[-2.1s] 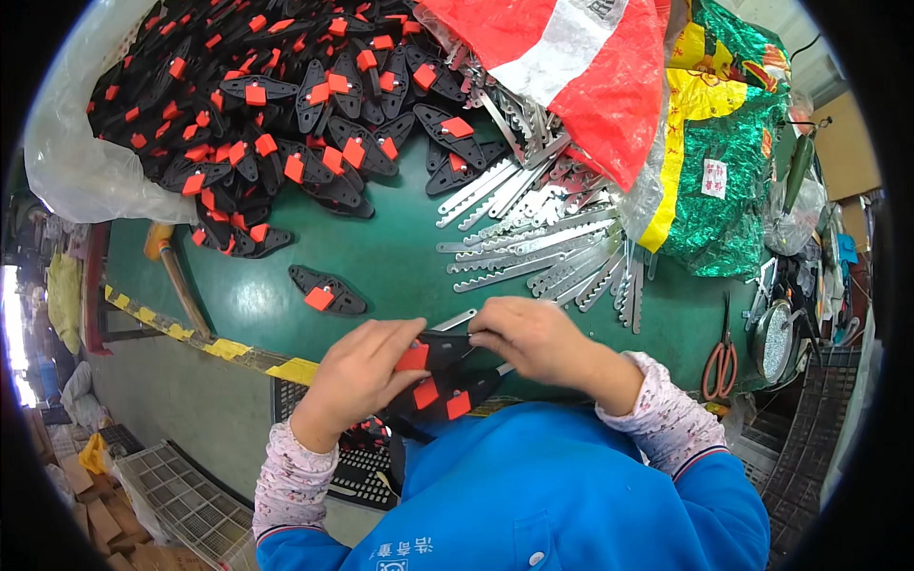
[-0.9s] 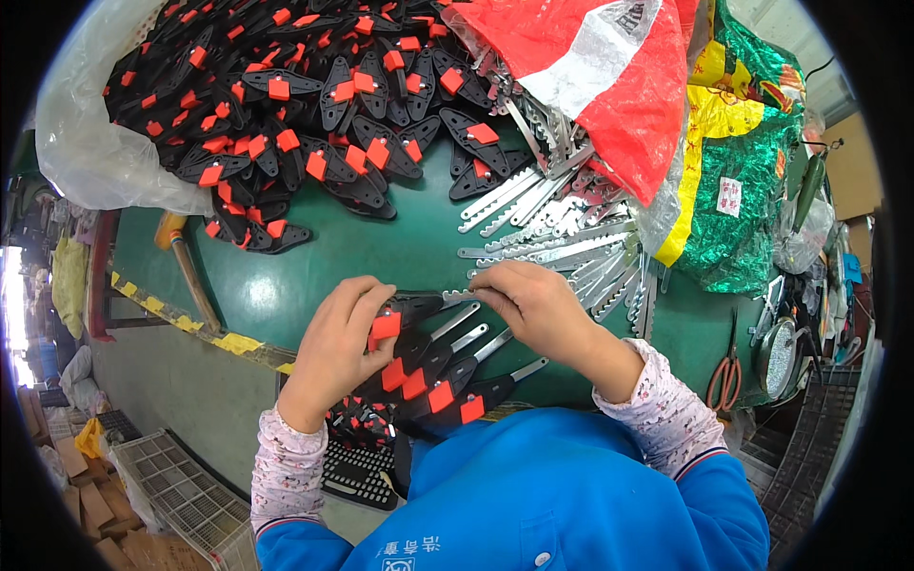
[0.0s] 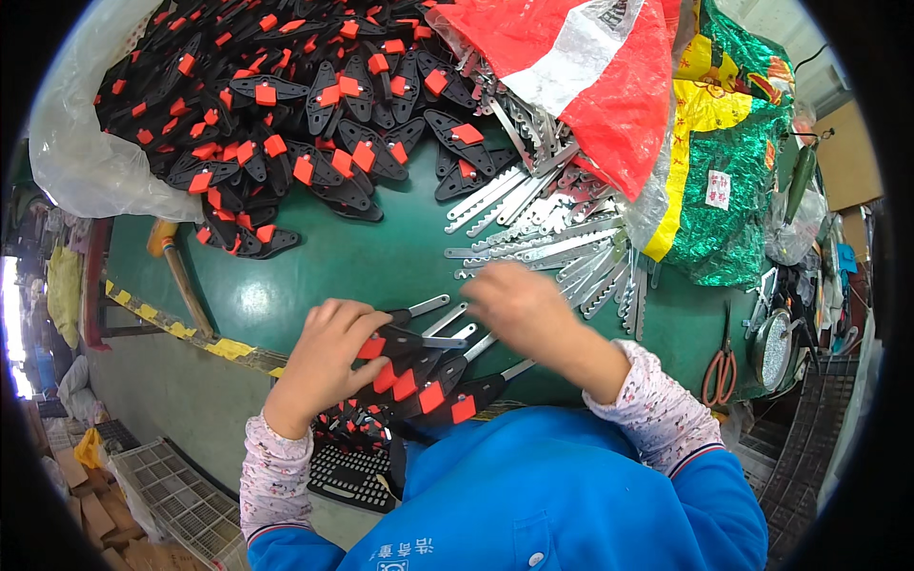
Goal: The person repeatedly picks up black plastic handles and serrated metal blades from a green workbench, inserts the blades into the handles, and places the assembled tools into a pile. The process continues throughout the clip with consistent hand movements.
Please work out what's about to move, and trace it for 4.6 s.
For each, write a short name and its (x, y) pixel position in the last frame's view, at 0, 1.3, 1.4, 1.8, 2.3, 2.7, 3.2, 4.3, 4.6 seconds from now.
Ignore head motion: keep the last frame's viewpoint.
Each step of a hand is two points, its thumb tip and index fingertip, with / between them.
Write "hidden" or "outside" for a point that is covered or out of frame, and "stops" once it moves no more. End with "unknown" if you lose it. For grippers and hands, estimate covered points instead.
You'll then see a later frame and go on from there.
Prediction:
black handle with red button: hidden (367, 293) (365, 293) (400, 316) (400, 311) (407, 352) hidden hidden hidden
black handle with red button: hidden (404, 202) (404, 202) (404, 202) (404, 202) (404, 202) (404, 202) (391, 306) (396, 315)
serrated metal blade: (443, 343) (420, 323) (420, 323) hidden hidden hidden hidden hidden hidden
serrated metal blade: hidden (463, 278) (464, 277) (473, 297) (467, 301) hidden hidden hidden hidden
serrated metal blade: hidden hidden hidden hidden hidden hidden hidden (461, 258) (486, 271)
left hand: (383, 363)/(384, 319) (371, 325)/(346, 269) (367, 326)/(343, 269) (386, 341)/(371, 289) (407, 340)/(402, 283) (429, 371)/(413, 318) (300, 391)/(294, 378) (407, 331)/(386, 282) (402, 337)/(387, 289)
right hand: (472, 314)/(476, 298) (467, 296)/(463, 271) (468, 296)/(465, 273) (469, 311)/(457, 275) (450, 325)/(457, 290) (484, 417)/(431, 355) (329, 401)/(310, 386) (467, 265)/(461, 256) (453, 299)/(440, 286)

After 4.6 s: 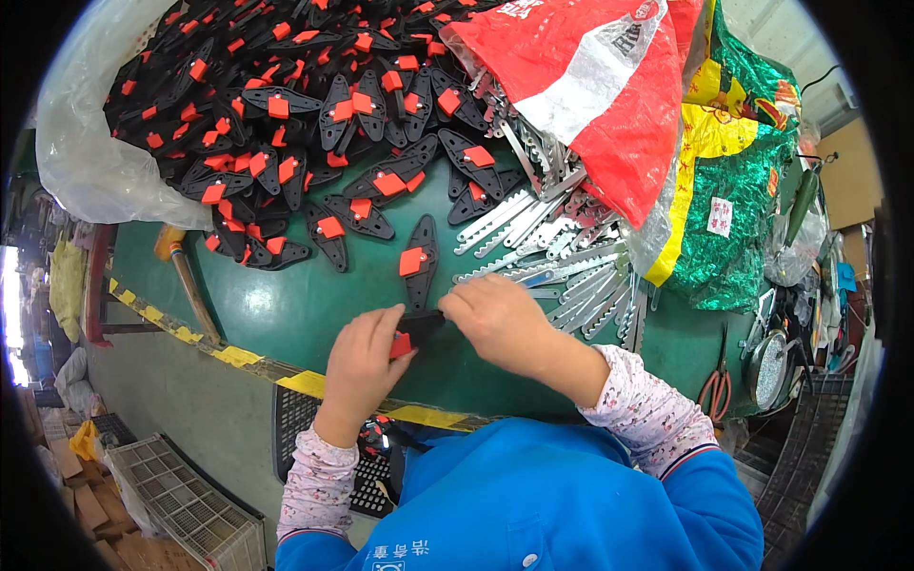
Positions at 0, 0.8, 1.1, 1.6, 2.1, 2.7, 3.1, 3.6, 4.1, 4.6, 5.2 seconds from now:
black handle with red button: (407, 335) (431, 391) stops
black handle with red button: (418, 261) (418, 261) (426, 273) (375, 337) (388, 343) (434, 351) (414, 375) stops
black handle with red button: (360, 217) (360, 217) (360, 217) (360, 217) (360, 217) (360, 217) (360, 217) (376, 226) (426, 318) (431, 343) (387, 357)
serrated metal blade: (493, 293) (491, 359) stops
serrated metal blade: hidden hidden hidden (479, 331) (453, 322) (487, 340) (473, 337) stops
serrated metal blade: hidden hidden hidden hidden hidden hidden (485, 303) (487, 276) (481, 315) (490, 327) (442, 325)
left hand: (408, 352)/(396, 306) (437, 334)/(417, 308) (422, 281)/(401, 268) (382, 359)/(367, 310) (394, 363)/(386, 316) (434, 374)/(433, 324) (409, 335)/(410, 304) (382, 237)/(395, 215) (427, 329)/(434, 293) (429, 365)/(437, 312) (348, 240)/(315, 234)
right hand: (459, 317)/(447, 305) (491, 300)/(493, 291) (477, 300)/(478, 294) (488, 332)/(486, 314) (477, 325)/(473, 314) (473, 354)/(477, 331) (502, 316)/(507, 308) (508, 290)/(509, 282) (494, 320)/(500, 311) (478, 341)/(471, 309) (471, 292)/(469, 278)

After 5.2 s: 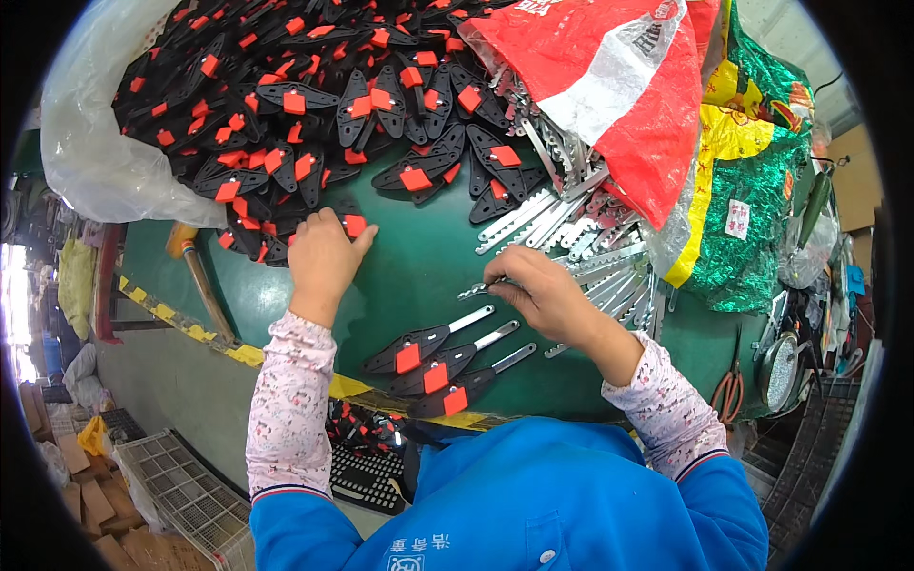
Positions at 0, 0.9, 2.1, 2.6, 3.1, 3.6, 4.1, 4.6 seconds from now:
black handle with red button: (290, 248) (439, 321) (424, 337) (422, 359) (419, 363) stops
black handle with red button: (347, 224) (346, 248) (346, 248) (346, 248) (346, 248) (392, 255) (412, 301) (417, 303)
serrated metal blade: (486, 285) (510, 312) (479, 325) (493, 356) stops
serrated metal blade: hidden hidden (512, 284) (512, 284) (503, 295) (518, 248) (515, 277) (522, 270)
left hand: (368, 237)/(334, 231) (428, 340)/(437, 287) (430, 356)/(421, 310) (438, 386)/(415, 328) (419, 361)/(409, 323) (392, 275)/(375, 224) (416, 325)/(419, 275) (432, 333)/(430, 278)
right hand: (494, 292)/(493, 278) (499, 317)/(508, 301) (485, 337)/(482, 322) (488, 365)/(490, 348) (512, 297)/(514, 289) (523, 245)/(524, 237) (544, 279)/(534, 265) (546, 285)/(529, 263)

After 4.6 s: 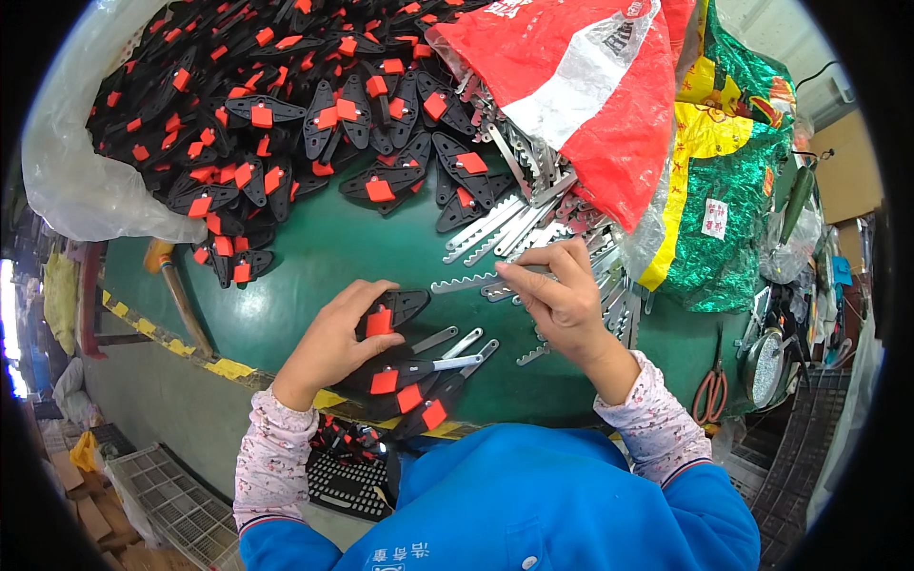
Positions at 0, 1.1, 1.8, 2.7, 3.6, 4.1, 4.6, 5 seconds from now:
black handle with red button: (384, 315) (370, 345) stops
black handle with red button: (466, 168) (438, 251) (409, 306) (391, 302) (381, 316) stops
black handle with red button: (466, 206) (466, 206) (466, 206) (466, 206) (455, 218) (456, 273) (452, 306) (419, 302)
serrated metal blade: (488, 278) (443, 339) (443, 339) (443, 339) (443, 339) (443, 339) hidden hidden
serrated metal blade: hidden hidden (493, 278) (461, 288) (450, 306) (455, 315) stops
serrated metal blade: hidden hidden hidden hidden hidden hidden (487, 271) (545, 250)
left hand: (401, 345)/(397, 290) (406, 286)/(406, 264) (416, 328)/(406, 262) (389, 323)/(396, 269) (399, 333)/(394, 288) (410, 291)/(426, 254) (461, 335)/(437, 289) (428, 329)/(415, 285)
right hand: (514, 292)/(493, 272) (432, 287)/(450, 224) (508, 282)/(507, 278) (471, 290)/(473, 279) (444, 245)/(450, 209) (443, 295)/(444, 268) (493, 278)/(492, 266) (563, 218)/(553, 227)

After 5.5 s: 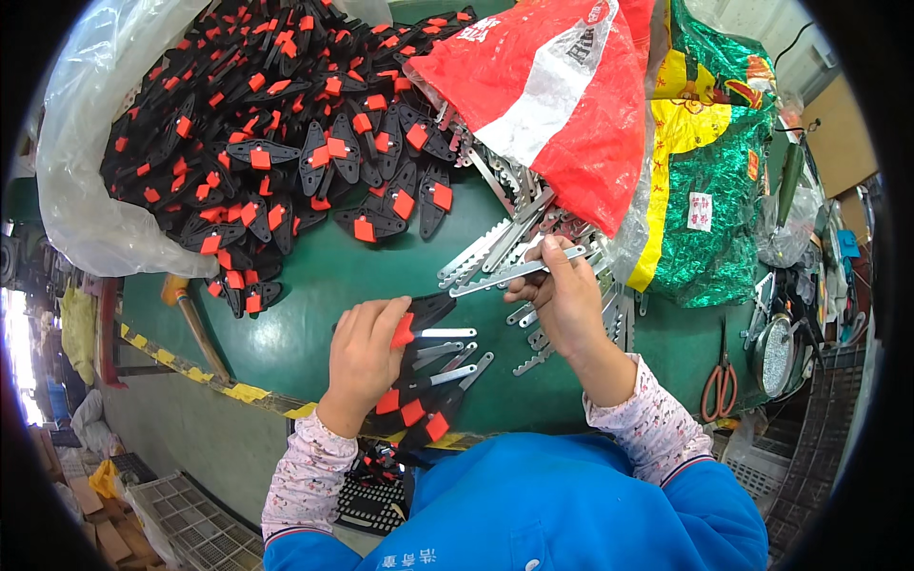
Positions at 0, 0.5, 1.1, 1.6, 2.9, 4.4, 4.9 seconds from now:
black handle with red button: (410, 320) (402, 316) (411, 316) (379, 313) hidden hidden hidden
black handle with red button: (368, 223) (368, 223) (368, 223) (368, 223) (385, 268) (409, 297) (378, 297)
serrated metal blade: (518, 271) (517, 275) (499, 292) (441, 299) (452, 327) hidden hidden
serrated metal blade: hidden hidden hidden hidden (510, 253) (472, 278) (435, 275)
left hand: (394, 335)/(405, 298) (394, 335)/(400, 285) (418, 340)/(411, 290) (400, 335)/(388, 294) (388, 288)/(365, 251) (430, 322)/(417, 269) (406, 321)/(378, 274)
right hand: (550, 236)/(532, 251) (543, 249)/(529, 262) (480, 289)/(471, 291) (470, 253)/(475, 233) (520, 242)/(508, 243) (458, 274)/(435, 278) (434, 269)/(417, 272)

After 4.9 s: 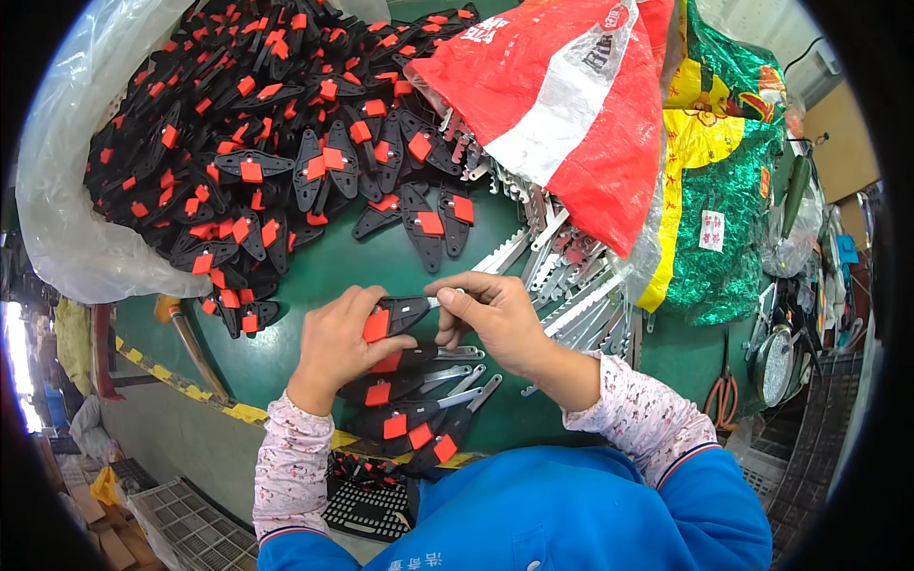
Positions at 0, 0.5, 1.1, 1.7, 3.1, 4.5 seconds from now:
black handle with red button: (383, 320) (383, 333) hidden hidden (381, 346) (381, 346)
black handle with red button: (423, 227) (425, 225) (383, 303) (391, 316) (383, 335) (383, 335)
black handle with red button: (456, 217) (456, 217) (456, 217) (456, 217) (404, 280) (371, 294)
serrated metal blade: (444, 300) (435, 334) (431, 335) (431, 335) hidden hidden
serrated metal blade: hidden hidden hidden (502, 263) (446, 330) (446, 330)
left hand: (412, 342)/(383, 294) (407, 341)/(399, 307) (396, 324)/(387, 263) (406, 340)/(395, 286) (398, 273)/(400, 244) (381, 313)/(372, 262)
right hand: (443, 293)/(424, 294) (418, 235)/(430, 217) (451, 288)/(449, 269) (527, 243)/(508, 233) (443, 309)/(448, 287) (449, 269)/(441, 259)

